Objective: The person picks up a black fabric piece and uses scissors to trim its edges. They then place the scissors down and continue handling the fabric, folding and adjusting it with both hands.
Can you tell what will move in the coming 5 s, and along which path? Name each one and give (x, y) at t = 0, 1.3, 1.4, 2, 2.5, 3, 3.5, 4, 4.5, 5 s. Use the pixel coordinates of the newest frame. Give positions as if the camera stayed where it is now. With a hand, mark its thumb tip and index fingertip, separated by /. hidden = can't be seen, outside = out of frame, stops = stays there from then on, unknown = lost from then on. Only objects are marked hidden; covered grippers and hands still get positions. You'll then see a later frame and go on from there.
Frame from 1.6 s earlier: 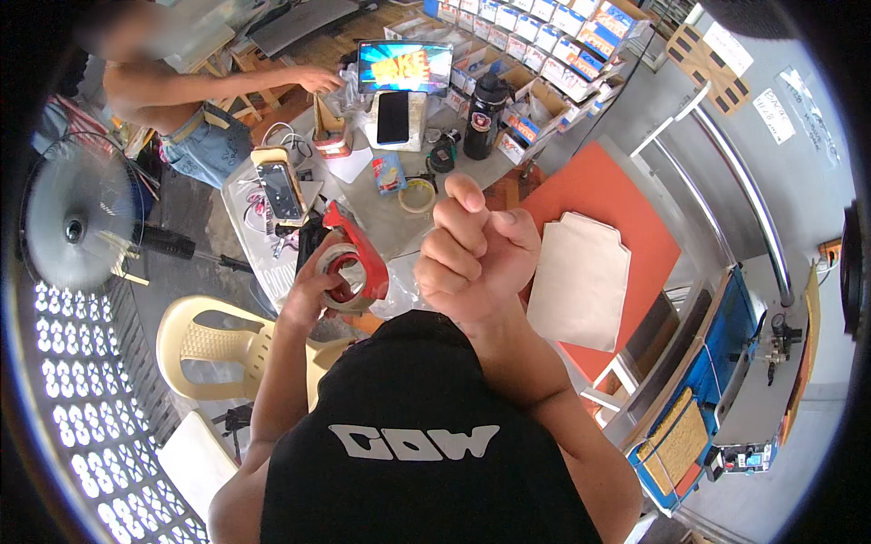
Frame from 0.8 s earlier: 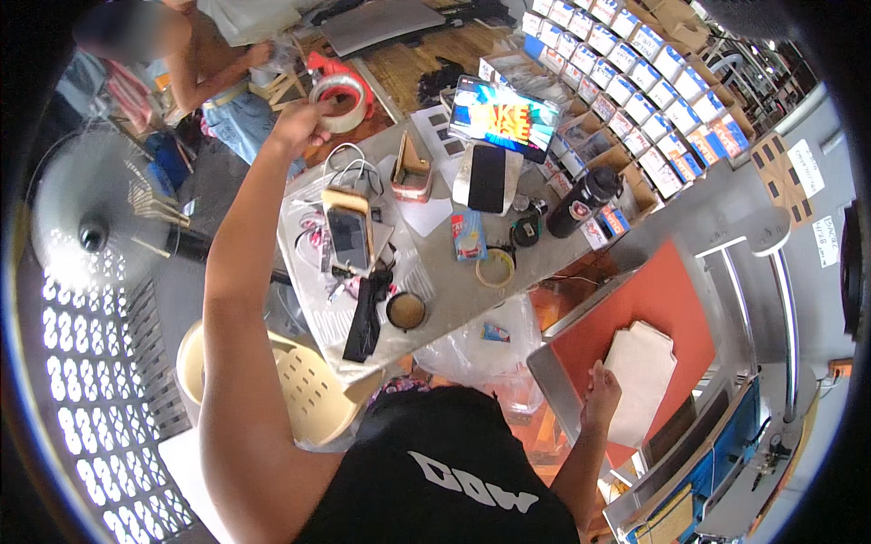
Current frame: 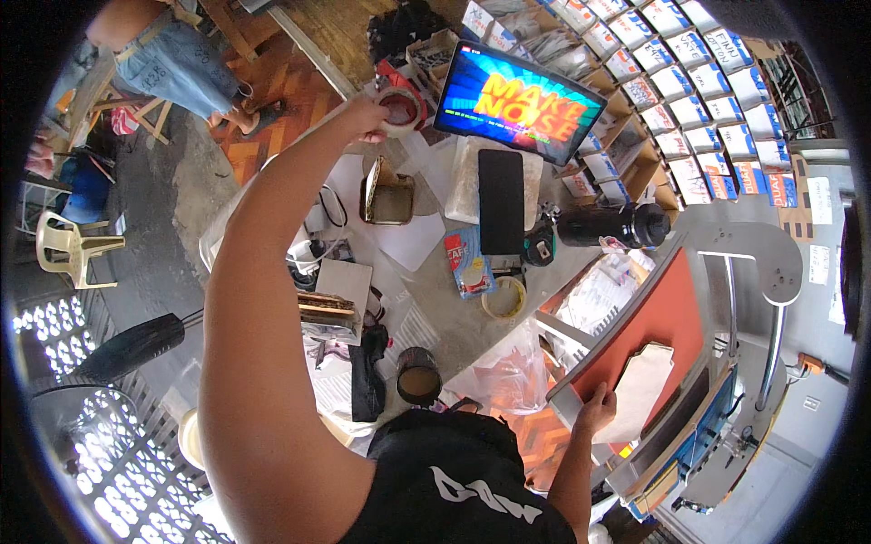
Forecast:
small pink plastic tub: (389, 201) (377, 161) (377, 162) (374, 164) (380, 162) (376, 158) stops
folded brown cardboard piece: (376, 185) (378, 131) (378, 133) (375, 150) (373, 146) (372, 143) (425, 201) (421, 198) (419, 195) (426, 217)
black phone with blue edge: (501, 201) (501, 201) (501, 201) (501, 201) (501, 201) (501, 201) (501, 201) (499, 186) (498, 206) (499, 170)
left hand: (393, 111)/(388, 109) (351, 142)/(369, 111) (352, 140)/(369, 110) (390, 115)/(373, 92) (384, 109)/(349, 111) (364, 91)/(351, 88) (419, 155)/(399, 145) (425, 195)/(402, 177) (401, 227)/(396, 220) (427, 227)/(397, 198)
right hand: (604, 382)/(597, 395) (600, 378)/(598, 385) (600, 378)/(597, 384) (595, 375)/(591, 380) (594, 375)/(589, 380) (594, 374)/(589, 380) (528, 271)/(547, 255) (474, 228)/(521, 202) (462, 247)/(465, 225) (493, 216)/(531, 184)

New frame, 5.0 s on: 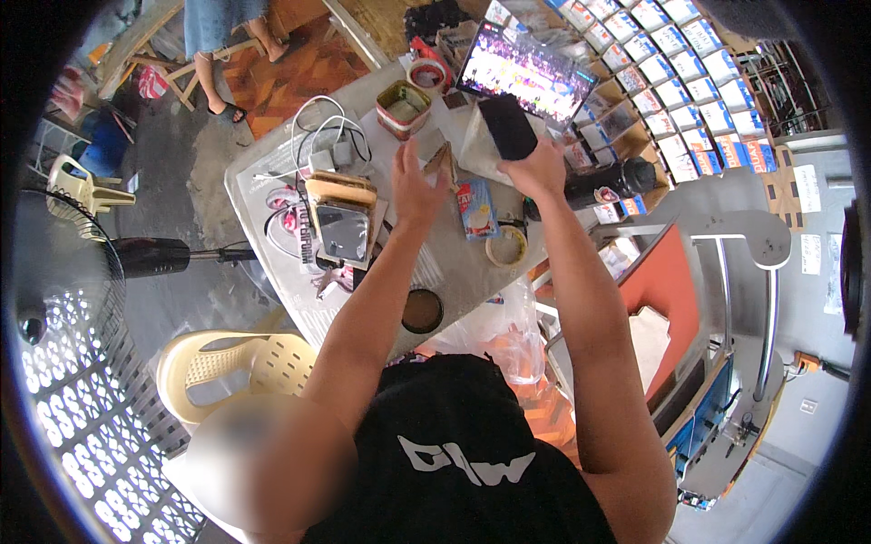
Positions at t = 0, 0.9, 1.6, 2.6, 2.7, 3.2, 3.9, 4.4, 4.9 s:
folded brown cardboard piece: (441, 163) (404, 90) stops
left hand: (441, 170)/(419, 141) (403, 45)/(391, 47) (421, 63)/(409, 47) (519, 135)/(525, 108) (528, 123)/(525, 97) (533, 152)/(524, 123) (542, 163)/(536, 128) (546, 152)/(535, 117) (541, 155)/(524, 121)
right hand: (501, 164)/(534, 143) (554, 280)/(570, 258) (555, 365)/(562, 361) (545, 331)/(553, 323) stops

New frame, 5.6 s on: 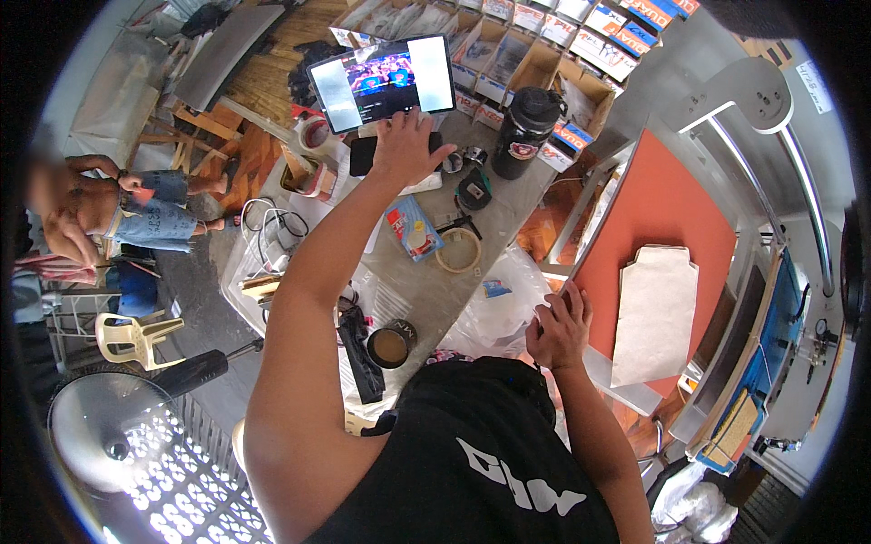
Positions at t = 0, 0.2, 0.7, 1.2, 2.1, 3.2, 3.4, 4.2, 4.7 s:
smartphone with cardboard stand: (261, 287) (261, 287) (261, 287) (261, 287) (288, 297) (299, 283) (302, 284) (300, 252) (338, 193)
left hand: (450, 148)/(425, 118) (449, 147)/(425, 118) (459, 171)/(445, 151) (478, 351)/(470, 343) (320, 300)/(271, 306) (276, 293)/(273, 282) (271, 282)/(278, 275) (269, 255)/(279, 244) (305, 198)/(312, 188)
right hand: (538, 322)/(541, 312) (538, 322)/(541, 312) (539, 321)/(542, 310) (537, 315)/(541, 304) (535, 305)/(540, 295) (540, 302)/(543, 295) (541, 302)/(544, 295) (542, 306)/(546, 298) (540, 309)/(545, 301)

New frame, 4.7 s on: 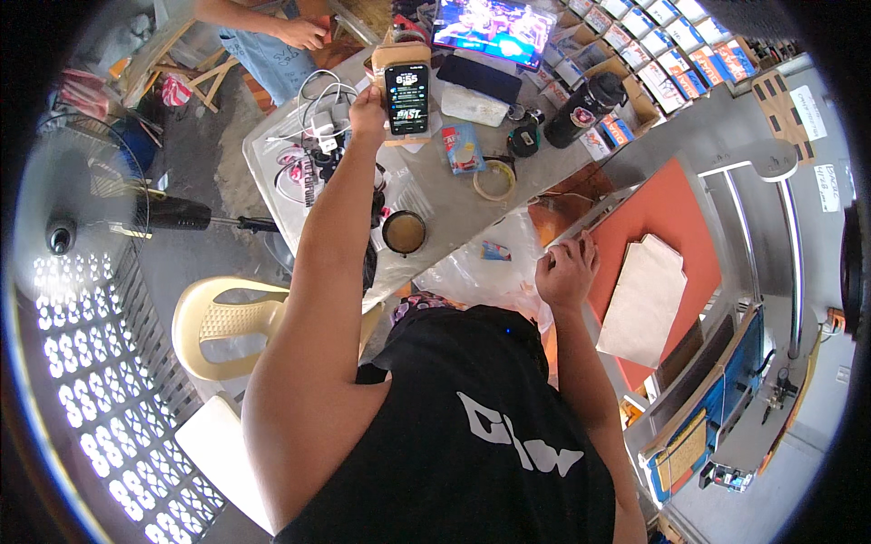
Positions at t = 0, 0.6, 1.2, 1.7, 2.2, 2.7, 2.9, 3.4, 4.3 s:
black fabric piece: (373, 231) (373, 231) (373, 231) (373, 231) (373, 231) (362, 231) (339, 256) (473, 373) (388, 436)
stack of beige cardboard templates: (642, 301) (642, 301) (642, 301) (642, 301) (642, 301) (642, 301) (642, 301) (643, 301) (525, 346)
left hand: (376, 87)/(385, 83) (380, 117)/(376, 104) (398, 151)/(392, 123) (398, 150)/(394, 122) (388, 148)/(378, 123) (360, 269)/(350, 264) (320, 272)/(314, 268) (422, 373)/(418, 366) (385, 423)/(385, 414)
right hand: (549, 257)/(555, 251) (468, 195)/(471, 175) (428, 146)/(438, 115) (429, 144)/(440, 119) (431, 144)/(441, 117) (562, 253)/(564, 256) (543, 294)/(540, 293) (635, 300)/(659, 298) (554, 378)/(557, 350)

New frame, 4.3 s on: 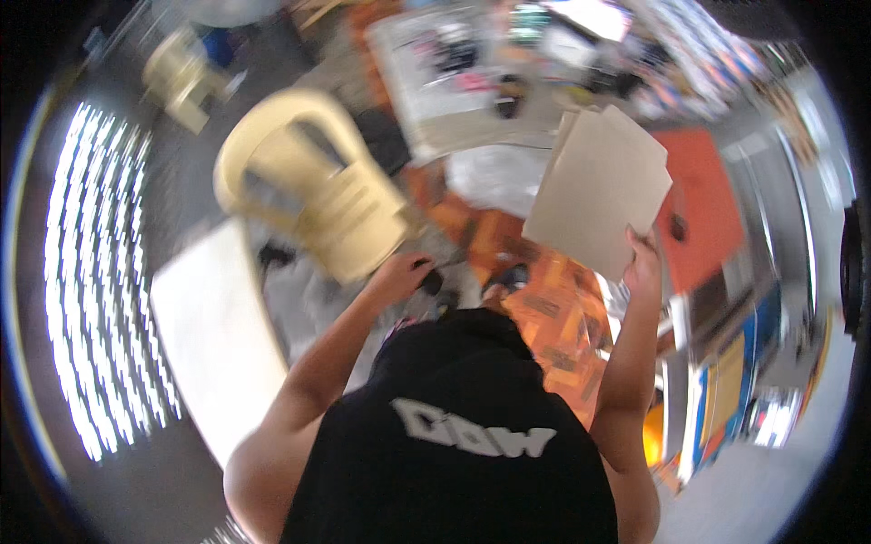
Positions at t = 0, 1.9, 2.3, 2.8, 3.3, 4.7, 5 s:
black fabric piece: (429, 279) (635, 528) outside (588, 502) (604, 466) outside (697, 514)
left hand: (428, 268)/(428, 264) (726, 445)/(721, 443) (705, 450)/(680, 471) (597, 521)/(608, 515) (643, 451)/(639, 450) (518, 326)/(519, 331) (490, 264)/(514, 271)
right hand: (621, 232)/(621, 215) outside outside (605, 510)/(608, 502) (625, 465)/(626, 464) outside (661, 485)/(667, 487)

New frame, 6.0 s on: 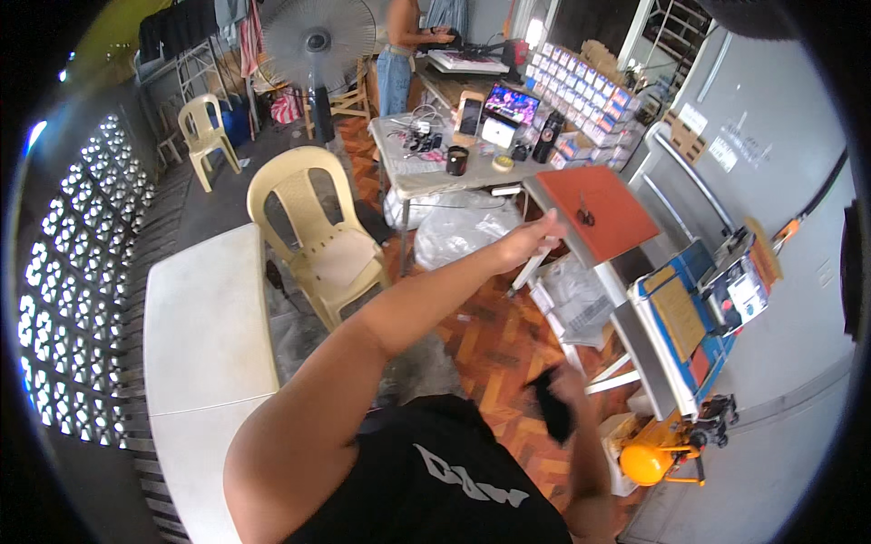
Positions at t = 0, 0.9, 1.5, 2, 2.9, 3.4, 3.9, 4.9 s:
black fabric piece: (551, 404) (495, 378) (504, 351) (496, 357) (582, 334) (628, 297) (628, 287) (707, 302)
left hand: (543, 212)/(560, 227) (532, 349)/(536, 322) (508, 331)/(508, 327) (481, 341)/(481, 337) (553, 351)/(556, 370) (520, 315)/(520, 318) (591, 303)/(590, 293) (620, 229)/(606, 236)
right hand: (574, 356)/(573, 351) (518, 350)/(515, 348) (522, 340)/(527, 335) (516, 356)/(504, 352) (622, 350)/(589, 325) (638, 289)/(631, 299) (672, 258)/(652, 264) (725, 281)/(720, 290)

